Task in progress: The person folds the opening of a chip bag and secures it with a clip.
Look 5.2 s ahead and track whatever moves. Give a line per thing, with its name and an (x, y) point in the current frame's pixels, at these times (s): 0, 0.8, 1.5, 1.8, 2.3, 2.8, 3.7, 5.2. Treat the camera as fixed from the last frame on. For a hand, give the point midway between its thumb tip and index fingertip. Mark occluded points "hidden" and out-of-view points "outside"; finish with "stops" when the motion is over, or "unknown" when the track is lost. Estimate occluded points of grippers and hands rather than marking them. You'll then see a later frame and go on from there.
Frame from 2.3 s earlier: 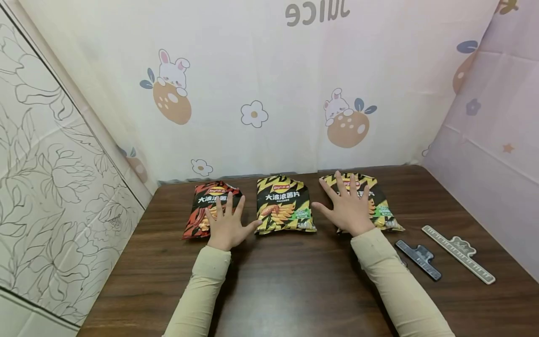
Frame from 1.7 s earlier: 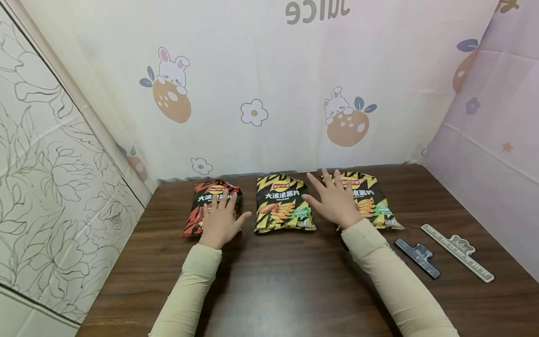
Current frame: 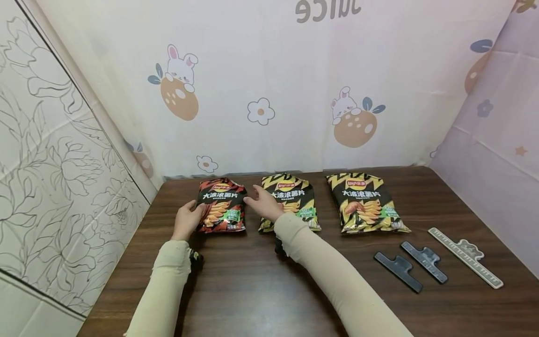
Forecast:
red and black Lay's chip bag: (221, 204) (221, 204) (221, 204) (221, 205) (222, 206) (222, 208) (226, 214) (250, 222)
left hand: (205, 202) (206, 202) (207, 202) (206, 202) (207, 203) (207, 204) (212, 209) (241, 216)
right hand: (257, 191) (251, 197) (247, 199) (248, 199) (247, 200) (251, 199) (257, 204) (285, 213)

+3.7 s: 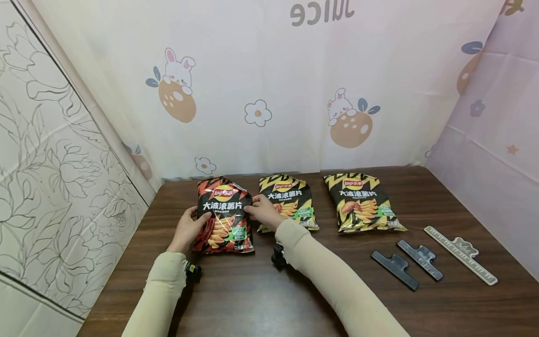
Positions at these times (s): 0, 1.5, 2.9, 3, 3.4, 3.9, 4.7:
red and black Lay's chip bag: (224, 214) (248, 222) (275, 223) (278, 223) (285, 225) stops
left hand: (210, 210) (239, 217) (265, 218) (268, 218) (276, 220) stops
right hand: (254, 204) (282, 213) (311, 213) (314, 213) (323, 213) (326, 212) (323, 202)

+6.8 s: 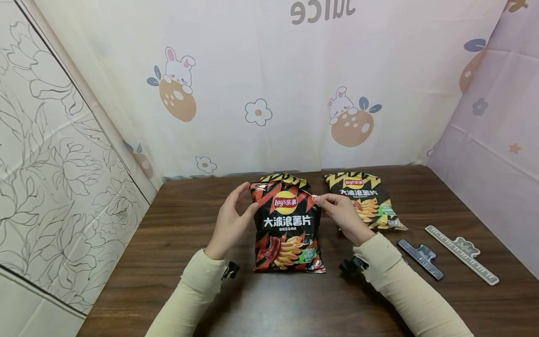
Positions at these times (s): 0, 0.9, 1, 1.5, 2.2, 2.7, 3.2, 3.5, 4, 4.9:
left hand: (262, 193) (296, 181) (298, 182) (301, 187) stops

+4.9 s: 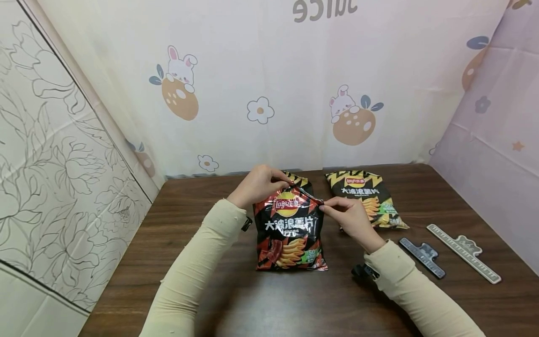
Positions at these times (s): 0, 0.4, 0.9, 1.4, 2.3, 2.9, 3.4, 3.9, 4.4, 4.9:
right hand: (330, 207) (330, 208) (330, 207) (331, 204) (324, 206) (325, 208) (336, 208) (373, 204) (406, 212) (407, 226)

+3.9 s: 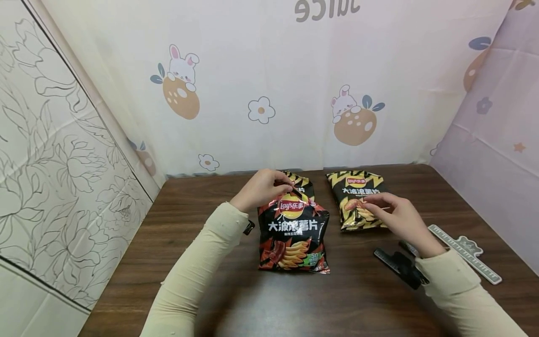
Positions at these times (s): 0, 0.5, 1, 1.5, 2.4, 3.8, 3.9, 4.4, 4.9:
black bag clip: (396, 269) (396, 269) (396, 269) (396, 269) (397, 266) (393, 259) (391, 256) (380, 237) (368, 215)
right hand: (374, 204) (407, 213) (408, 226) (402, 240) (403, 254) (400, 248) (398, 245) (391, 226) (382, 206)

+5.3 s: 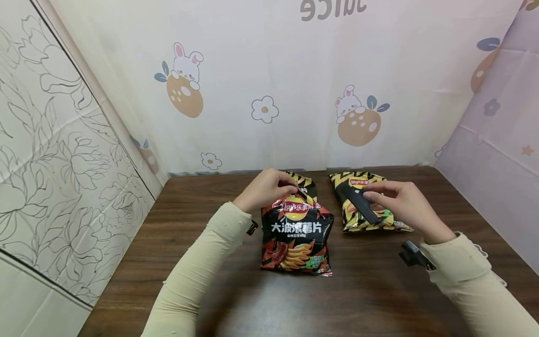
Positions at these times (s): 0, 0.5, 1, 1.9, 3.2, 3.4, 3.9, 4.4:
black bag clip: (360, 203) (343, 187) (327, 186) (321, 193) (321, 196) (319, 197) (316, 200) (316, 199)
right hand: (374, 193) (355, 176) (338, 177) (332, 186) (333, 190) (332, 192) stops

